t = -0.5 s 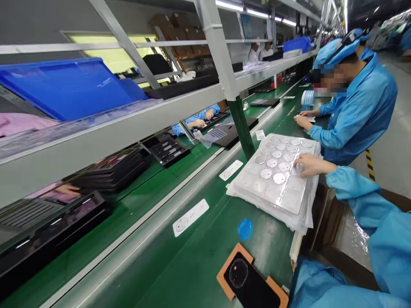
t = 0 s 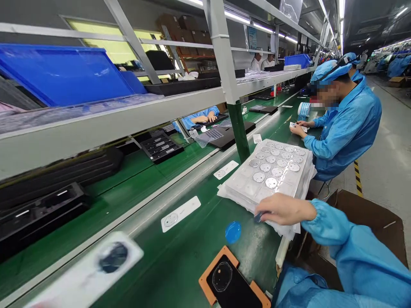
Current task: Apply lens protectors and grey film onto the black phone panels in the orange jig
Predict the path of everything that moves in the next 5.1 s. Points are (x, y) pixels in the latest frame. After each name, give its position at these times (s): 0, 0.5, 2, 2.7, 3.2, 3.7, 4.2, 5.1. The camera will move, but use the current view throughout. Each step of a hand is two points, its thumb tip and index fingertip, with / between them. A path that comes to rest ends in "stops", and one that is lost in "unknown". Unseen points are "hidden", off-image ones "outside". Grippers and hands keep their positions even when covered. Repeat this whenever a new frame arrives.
white phone back panel with grey inner side: hidden hidden outside (203, 288) outside (223, 297) (230, 294) (228, 299)
round camera lens protector: (259, 217) (230, 268) hidden (201, 293) (201, 293) hidden hidden hidden
right hand: (262, 218)/(258, 219) (238, 268)/(235, 271) (218, 275)/(217, 277) (221, 263)/(220, 269) (239, 225)/(247, 227) (242, 270)/(230, 280) (238, 271)/(224, 271) (252, 276)/(234, 291)

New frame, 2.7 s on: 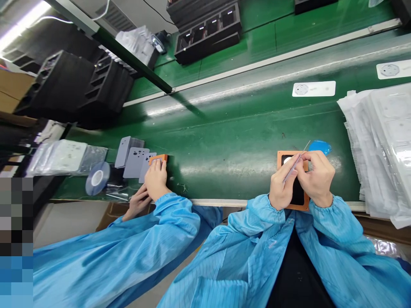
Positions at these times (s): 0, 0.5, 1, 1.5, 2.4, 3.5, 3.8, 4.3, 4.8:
white phone back panel with grey inner side: (295, 163) (269, 156) (293, 179) (292, 180) (294, 182) (345, 181) (330, 158) (295, 88) (295, 88)
left hand: (294, 168)/(298, 157) (273, 164)/(272, 155) (287, 180)/(297, 177) (284, 175)/(292, 169) (285, 189)/(289, 169) (312, 187)/(308, 186) (308, 173)/(293, 173) (266, 91)/(263, 98) (295, 139)/(294, 141)
right hand: (302, 160)/(299, 163) (332, 150)/(338, 160) (307, 178)/(295, 173) (301, 175)/(292, 164) (310, 189)/(294, 181) (318, 181)/(308, 168) (308, 167)/(312, 157) (294, 121)/(294, 120) (322, 116)/(319, 117)

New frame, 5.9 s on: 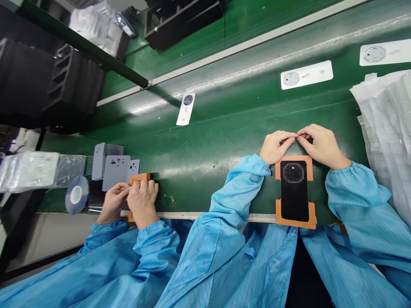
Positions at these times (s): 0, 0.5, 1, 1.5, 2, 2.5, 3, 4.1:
left hand: (296, 139)/(299, 138) (295, 139)/(298, 138) (294, 139)/(291, 140) (294, 137)/(290, 141) (293, 139)/(289, 142) (294, 135)/(292, 141) (294, 135)/(291, 139) (280, 127)/(292, 141)
right hand: (300, 137)/(297, 139) (300, 136)/(293, 137) (296, 140)/(290, 143) (292, 142)/(288, 144) (291, 141)/(288, 141) stops

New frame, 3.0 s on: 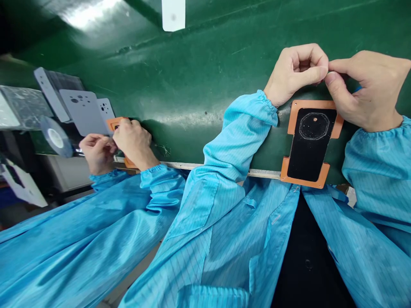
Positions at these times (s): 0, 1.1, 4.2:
left hand: (335, 63)/(323, 75) (315, 41)/(327, 75) unknown
right hand: (327, 73)/(319, 78) (330, 70)/(319, 73) (382, 64)/(381, 126)

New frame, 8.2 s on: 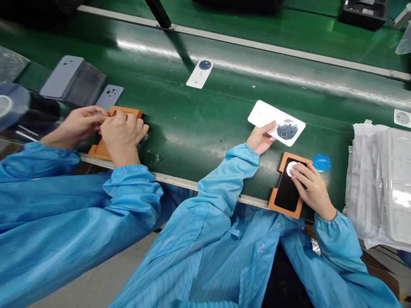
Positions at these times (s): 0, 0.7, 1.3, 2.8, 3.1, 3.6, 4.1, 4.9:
white phone back panel with grey inner side: (277, 123) (285, 133) (290, 137) (289, 134) (303, 157) (297, 185) (291, 186) (301, 189)
left hand: (278, 121)/(275, 118) (295, 138)/(288, 135) (294, 135)/(296, 138) (286, 130)/(286, 129) (295, 165)/(302, 158) (286, 183)/(296, 179) (281, 180)/(286, 176) (282, 182)/(290, 161)
right hand: (295, 180)/(288, 172) (298, 180)/(293, 173) (301, 146)/(302, 147) (329, 163)/(330, 166) (335, 175)/(337, 172) (310, 192)/(299, 181) (303, 189)/(294, 173) (308, 198)/(300, 186)

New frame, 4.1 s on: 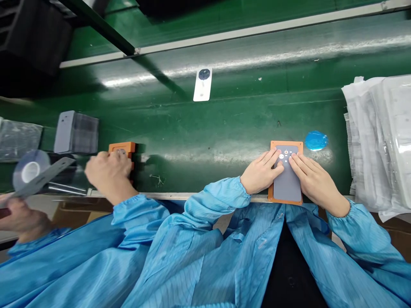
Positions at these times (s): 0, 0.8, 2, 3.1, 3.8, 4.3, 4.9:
white phone back panel with grey inner side: (287, 174) (294, 177) (335, 182) (350, 187) (335, 155) (277, 177) (291, 99)
left hand: (276, 171)/(280, 165) (275, 173)/(277, 149) (324, 187)/(322, 183) (323, 191)/(321, 186) (295, 159)/(290, 163) (296, 181)/(291, 175) (288, 140)/(279, 123)
right hand: (300, 174)/(287, 160) (304, 184)/(292, 173) (332, 175)/(330, 174) (342, 181)/(338, 179) (304, 183)/(306, 172) (305, 181)/(303, 181) (294, 128)/(303, 127)

